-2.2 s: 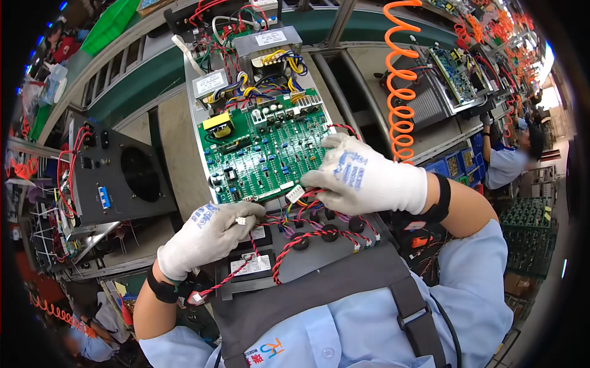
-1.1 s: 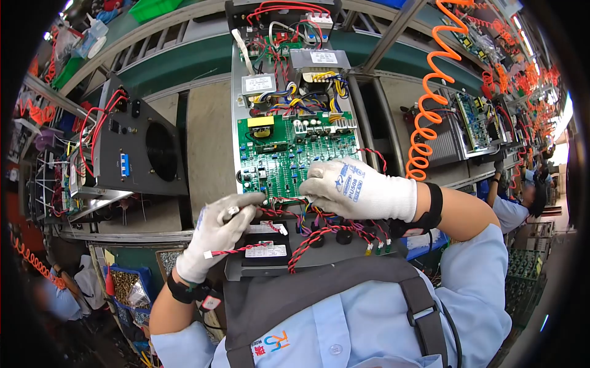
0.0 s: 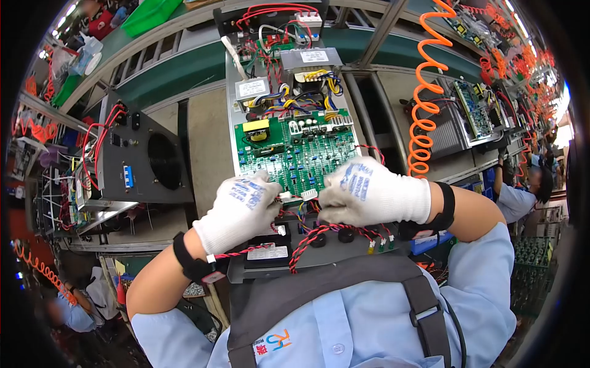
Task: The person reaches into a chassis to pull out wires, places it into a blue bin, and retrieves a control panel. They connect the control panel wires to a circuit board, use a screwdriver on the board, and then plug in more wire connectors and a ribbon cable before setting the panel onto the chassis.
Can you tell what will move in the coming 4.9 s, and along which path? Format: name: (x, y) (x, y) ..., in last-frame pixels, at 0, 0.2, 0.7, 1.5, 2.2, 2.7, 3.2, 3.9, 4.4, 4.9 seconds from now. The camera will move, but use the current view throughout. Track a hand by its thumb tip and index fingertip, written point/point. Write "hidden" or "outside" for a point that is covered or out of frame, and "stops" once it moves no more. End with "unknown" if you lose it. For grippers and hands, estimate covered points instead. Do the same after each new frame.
left hand: (276, 207)/(271, 198) (284, 204)/(272, 198) (278, 210)/(275, 204) (275, 204)/(279, 182) (276, 200)/(276, 214) (278, 207)/(291, 209) (257, 213)/(271, 219) (259, 202)/(271, 210) (259, 216)/(272, 215) (258, 216)/(262, 211)
right hand: (325, 217)/(333, 202) (314, 218)/(326, 204) (320, 209)/(323, 205) (346, 228)/(354, 222) (309, 196)/(301, 174) (319, 199)/(322, 189) (316, 198)/(320, 192) (314, 200)/(312, 185) (313, 199)/(319, 189) (272, 205)/(267, 194)

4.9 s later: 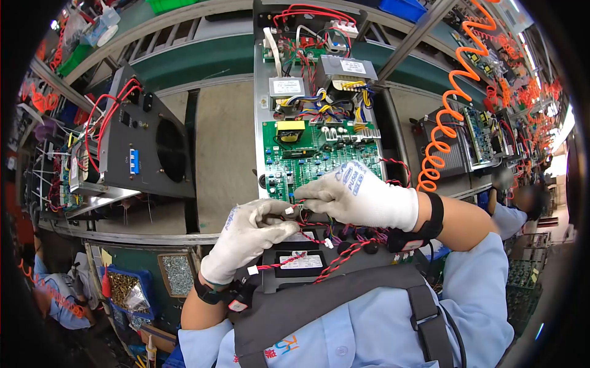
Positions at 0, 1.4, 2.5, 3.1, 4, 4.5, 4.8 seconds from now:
red-black twisted wire with white connector: (314, 239) (314, 239) (314, 239) (314, 239) (314, 239) (301, 226) (310, 217)
left hand: (292, 220)/(292, 215) (273, 222)/(266, 185) (289, 222)/(252, 178) (287, 226)/(257, 174) (276, 236)/(272, 210) (296, 236)/(286, 239) (307, 229)/(298, 231)
right hand: (308, 209)/(300, 198) (313, 211)/(316, 203) (305, 205)/(308, 198) (297, 214)/(302, 205) (319, 198)/(319, 195) (329, 217)/(315, 210) (323, 215)/(314, 205)

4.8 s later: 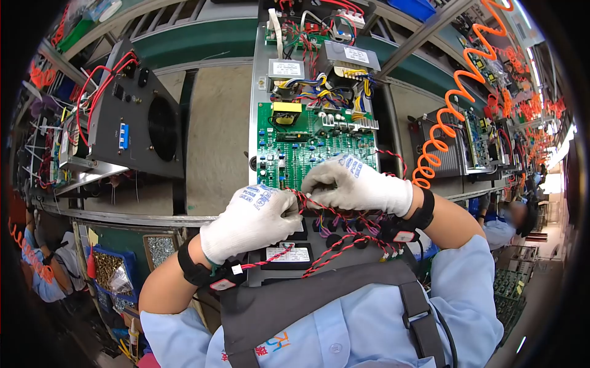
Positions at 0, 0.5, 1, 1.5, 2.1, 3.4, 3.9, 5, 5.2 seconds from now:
gray control panel with wiring: (325, 247) (325, 247) (325, 247) (325, 247) (325, 247) (325, 245) (324, 244) (345, 247) (340, 246)
red-black twisted wire with white connector: (265, 262) (265, 262) (265, 262) (265, 262) (292, 233) (297, 217) (303, 216) (290, 226) (290, 226)
left hand: (296, 215)/(287, 217) (292, 211)/(284, 213) (290, 205)/(283, 206) (287, 208)/(283, 209) (297, 234)/(287, 241) (245, 253)/(262, 231) (243, 253)/(260, 230) (257, 245)/(271, 228) (257, 244)/(273, 230)
right hand: (314, 202)/(305, 191) (325, 180)/(324, 172) (315, 194)/(312, 188) (313, 196)/(314, 190) (314, 197)/(305, 194) (311, 195)/(302, 190) (311, 193)/(301, 188) (421, 238)/(410, 219) (396, 249)/(399, 199)

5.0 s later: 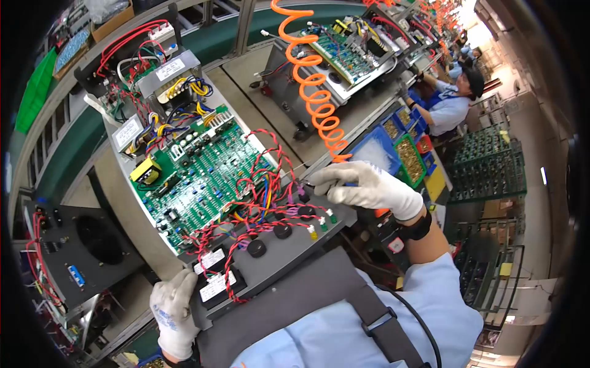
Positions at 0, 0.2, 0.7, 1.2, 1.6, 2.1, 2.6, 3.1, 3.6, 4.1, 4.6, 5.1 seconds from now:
gray control panel with wiring: (265, 250) (259, 253) (252, 260) (248, 264) (248, 264) (248, 264) (248, 264) (248, 264) (250, 262) (253, 260) (263, 253) (264, 244)
left hand: (197, 295)/(194, 277) (196, 295)/(196, 278) (205, 298)/(193, 280) (138, 252)/(132, 240) (138, 252)/(139, 245) (160, 280)/(163, 275) (170, 279)/(171, 273) (178, 279)/(174, 268) (205, 286)/(188, 269) (200, 284)/(189, 268) (205, 287)/(198, 275) (211, 282)/(204, 277)
right hand: (330, 199)/(313, 181) (302, 232)/(269, 183) (150, 129)/(152, 150) (153, 242)/(154, 228) (183, 209)/(180, 203) (224, 217)/(222, 213) (218, 217)/(215, 212) (218, 220)/(216, 217) (223, 219)/(222, 211) (237, 172)/(221, 157) (331, 213)/(303, 200) (320, 183)/(288, 177)

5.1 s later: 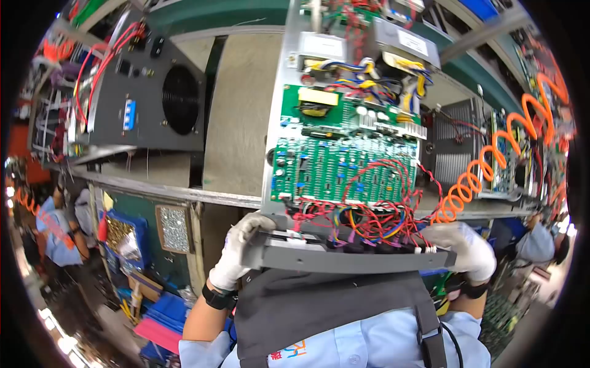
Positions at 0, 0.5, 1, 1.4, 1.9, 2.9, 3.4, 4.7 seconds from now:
gray control panel with wiring: (350, 256) (347, 263) (343, 242) (353, 252) (388, 253) (437, 250) (438, 238) (341, 202)
left hand: (271, 242)/(269, 232) (280, 260)/(271, 244) (280, 248)/(278, 224) (251, 230)/(271, 214) (442, 210)/(447, 209) (415, 213)/(407, 205) (454, 176)/(450, 171) (178, 221)/(175, 214)
right hand: (436, 257)/(424, 231) (251, 216)/(264, 193) (244, 209)/(255, 185) (489, 181)/(486, 149) (391, 262)/(400, 240) (403, 258)/(407, 245) (403, 241)/(403, 223) (398, 236)/(391, 223)

